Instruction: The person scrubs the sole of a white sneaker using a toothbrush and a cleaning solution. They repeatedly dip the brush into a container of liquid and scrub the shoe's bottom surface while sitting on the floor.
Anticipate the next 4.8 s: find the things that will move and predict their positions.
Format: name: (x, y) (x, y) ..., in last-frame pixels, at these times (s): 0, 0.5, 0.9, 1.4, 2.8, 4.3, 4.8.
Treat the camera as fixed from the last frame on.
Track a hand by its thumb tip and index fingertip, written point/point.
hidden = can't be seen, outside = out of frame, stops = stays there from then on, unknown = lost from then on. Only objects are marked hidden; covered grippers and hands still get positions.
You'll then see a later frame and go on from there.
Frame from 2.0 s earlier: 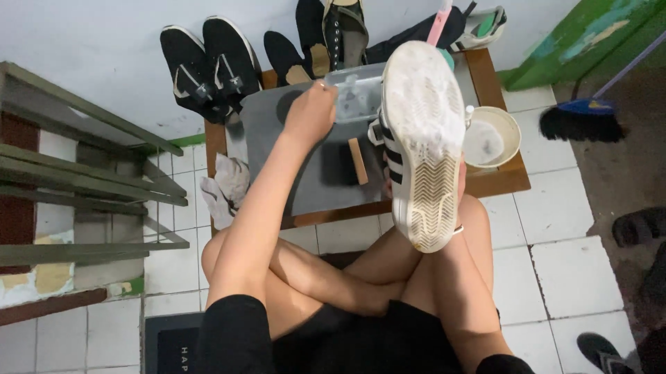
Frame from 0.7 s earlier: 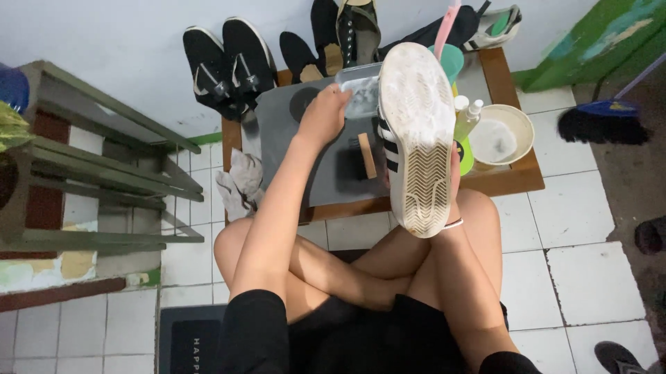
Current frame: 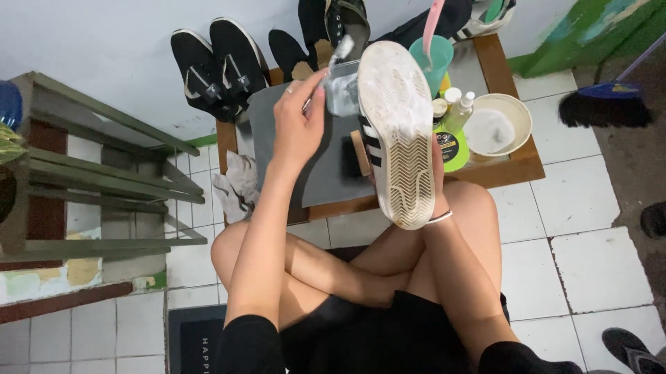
white sneaker with black stripes: (398, 133) (377, 141) (370, 145) (365, 148) (356, 156) (361, 152) (361, 149)
clear toothbrush: (326, 71) (365, 150) (357, 167) (343, 161) (340, 129) (352, 205) (344, 201)
left hand: (320, 91)/(327, 72) (342, 169)/(370, 150) (333, 186)/(362, 169) (322, 182)/(349, 162) (314, 150)/(342, 128) (327, 229)/(352, 207) (328, 232)/(344, 203)
right hand: (428, 130)/(391, 138) (411, 136)/(380, 142) (406, 135)/(371, 146) (401, 136)/(365, 147) (393, 145)/(361, 155) (399, 142)/(363, 146) (395, 142)/(360, 147)

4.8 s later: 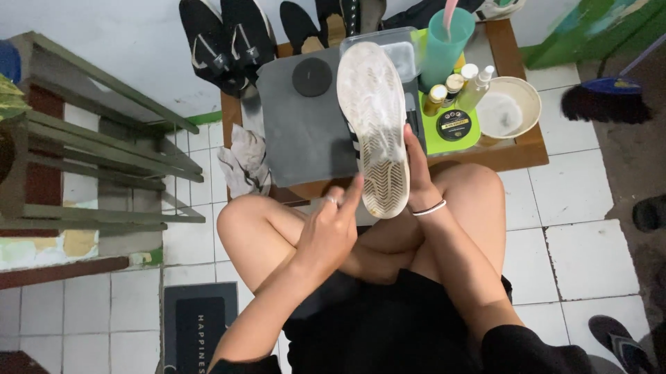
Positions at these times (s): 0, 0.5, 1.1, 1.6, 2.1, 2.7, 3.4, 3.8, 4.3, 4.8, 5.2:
white sneaker with black stripes: (377, 129) (377, 131) (376, 128) (371, 131) (370, 132) (377, 133) (375, 133) (377, 129) (382, 133) (389, 126) (389, 121)
clear toothbrush: (362, 175) (357, 170) (359, 145) (355, 144) (345, 132) (361, 135) (364, 166) (368, 147) (378, 165) (387, 152) (383, 141)
left hand: (344, 204)/(362, 176) (347, 205)/(357, 173) (349, 183)/(356, 146) (348, 183)/(351, 145) (340, 171)/(342, 132) (354, 178)/(357, 137) (358, 206)/(365, 169) (364, 189)/(368, 151) (368, 204)/(377, 170) (367, 182)/(389, 153) (362, 172)/(386, 140)
right hand: (412, 123)/(376, 127) (415, 124)/(376, 129) (412, 120)/(369, 128) (409, 124)/(373, 131) (408, 124)/(372, 131) (412, 123)/(375, 131) (410, 123)/(371, 133) (412, 122)/(376, 131) (421, 121)/(384, 129) (427, 121)/(389, 127) (426, 115)/(384, 120)

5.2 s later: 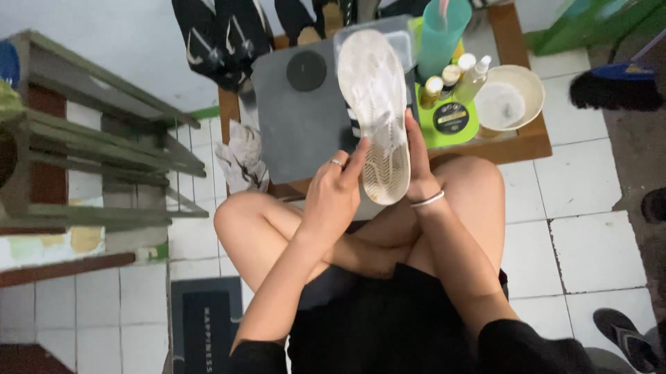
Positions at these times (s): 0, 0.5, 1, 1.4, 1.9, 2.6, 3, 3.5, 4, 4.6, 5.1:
white sneaker with black stripes: (377, 115) (364, 123) (362, 131) (358, 132) (362, 131) (361, 127) (364, 124) (369, 119) (377, 116) (390, 112) (397, 105)
clear toothbrush: (367, 138) (353, 126) (367, 165) (357, 183) (351, 182) (352, 190) (354, 204) (358, 195) (370, 199) (366, 171) (376, 168)
left hand: (348, 170)/(370, 137) (338, 161)/(355, 128) (346, 191)/(368, 166) (336, 210)/(359, 180) (334, 216)/(354, 181) (340, 224)/(356, 192) (342, 238)/(354, 208) (350, 234)/(354, 199) (359, 232)/(374, 199) (355, 206)/(366, 176) (365, 205)/(372, 170)
right hand: (414, 107)/(372, 115) (403, 113)/(368, 122) (398, 118)/(360, 127) (397, 121)/(364, 128) (399, 119)/(366, 123) (398, 116)/(365, 118) (400, 113)/(365, 118) (395, 119)/(374, 104) (418, 104)/(380, 101) (419, 102)/(384, 100) (433, 108)/(398, 104)

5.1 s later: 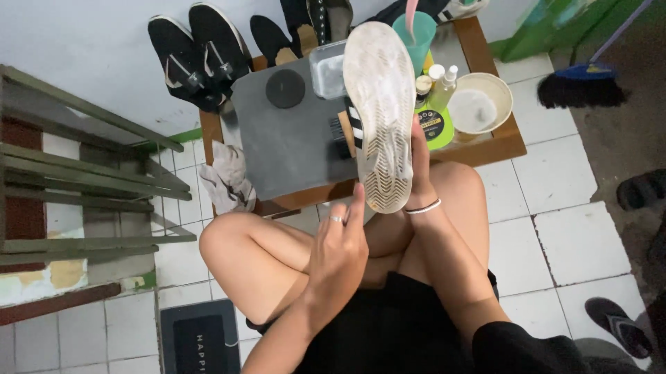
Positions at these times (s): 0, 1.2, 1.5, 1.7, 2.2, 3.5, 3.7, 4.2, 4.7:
white sneaker with black stripes: (380, 117) (356, 138) (358, 136) (354, 134) (350, 147) (362, 129) (369, 128) (364, 129) (355, 134)
clear toothbrush: (361, 181) (350, 172) (358, 209) (341, 181) (327, 147) (349, 194) (354, 166) (350, 163) (339, 176)
left hand: (353, 218)/(358, 183) (333, 203)/(351, 174) (332, 240)/(357, 211) (321, 213)/(341, 181) (310, 174)/(329, 149) (342, 226)/(344, 195) (347, 196)/(353, 169) (342, 193)/(349, 166) (336, 211)/(340, 179)
right hand: (415, 119)/(381, 116) (393, 127)/(364, 129) (393, 126)/(364, 129) (391, 124)/(362, 129) (385, 134)/(355, 140) (392, 123)/(361, 127) (394, 123)/(363, 126) (396, 124)/(365, 126) (390, 127)/(358, 133)

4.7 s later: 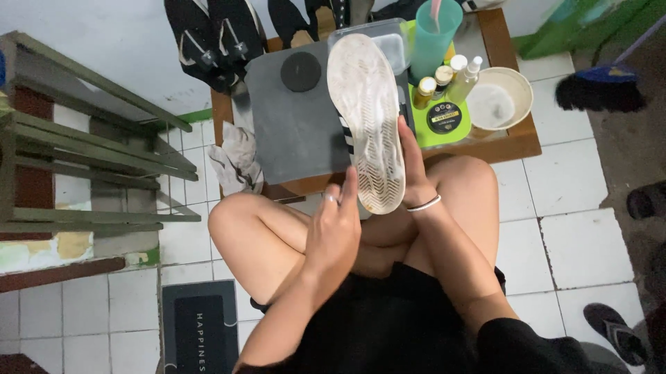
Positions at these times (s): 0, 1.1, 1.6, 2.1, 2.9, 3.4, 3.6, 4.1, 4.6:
white sneaker with black stripes: (368, 123) (372, 124) (370, 129) (358, 136) (370, 126) (377, 118) (385, 118) (450, 98) (446, 92)
clear toothbrush: (353, 164) (376, 186) (362, 148) (328, 118) (381, 197) (372, 179) (354, 163) (343, 58) (371, 60)
left hand: (348, 200)/(354, 167) (363, 219)/(379, 190) (353, 183)/(367, 151) (318, 147)/(331, 121) (359, 222)/(382, 202) (346, 207)/(371, 182) (337, 188)/(355, 170) (331, 76)/(339, 63) (356, 69)/(365, 71)
right hand: (406, 117)/(372, 121) (411, 117)/(376, 120) (405, 123)/(373, 126) (395, 118)/(361, 124) (404, 112)/(372, 116) (412, 112)/(379, 115) (415, 114)/(382, 117) (451, 98)/(417, 100) (456, 98)/(420, 99)

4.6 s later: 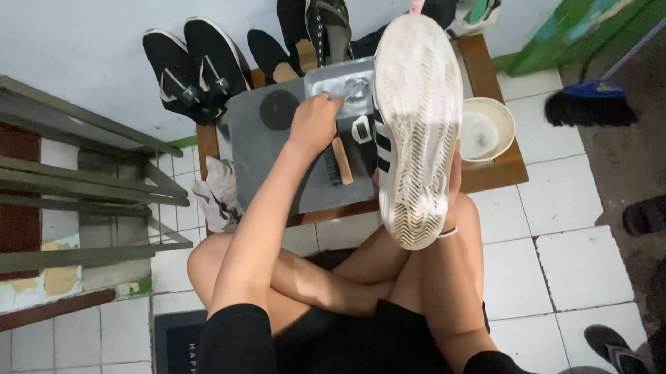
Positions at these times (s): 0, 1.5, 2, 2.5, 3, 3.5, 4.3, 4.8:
white sneaker with black stripes: (416, 130) (357, 148) (353, 158) (362, 152) (361, 150) (360, 150) (356, 154) (354, 156)
clear toothbrush: (343, 97) (326, 159) (340, 213) (353, 247) (350, 237) (353, 226) (357, 234) (348, 192)
left hand: (329, 106)/(338, 106) (303, 185)/(326, 166) (316, 239)/(340, 219) (326, 266)/(352, 248) (328, 257)/(349, 239) (333, 247)/(352, 228) (342, 263)/(359, 239) (334, 223)/(348, 196)
right hand: (427, 135)/(391, 137) (396, 141)/(360, 141) (390, 150)/(359, 153) (394, 149)/(358, 145) (395, 140)/(363, 138) (399, 141)/(367, 139) (395, 145)/(359, 148) (394, 146)/(359, 148)

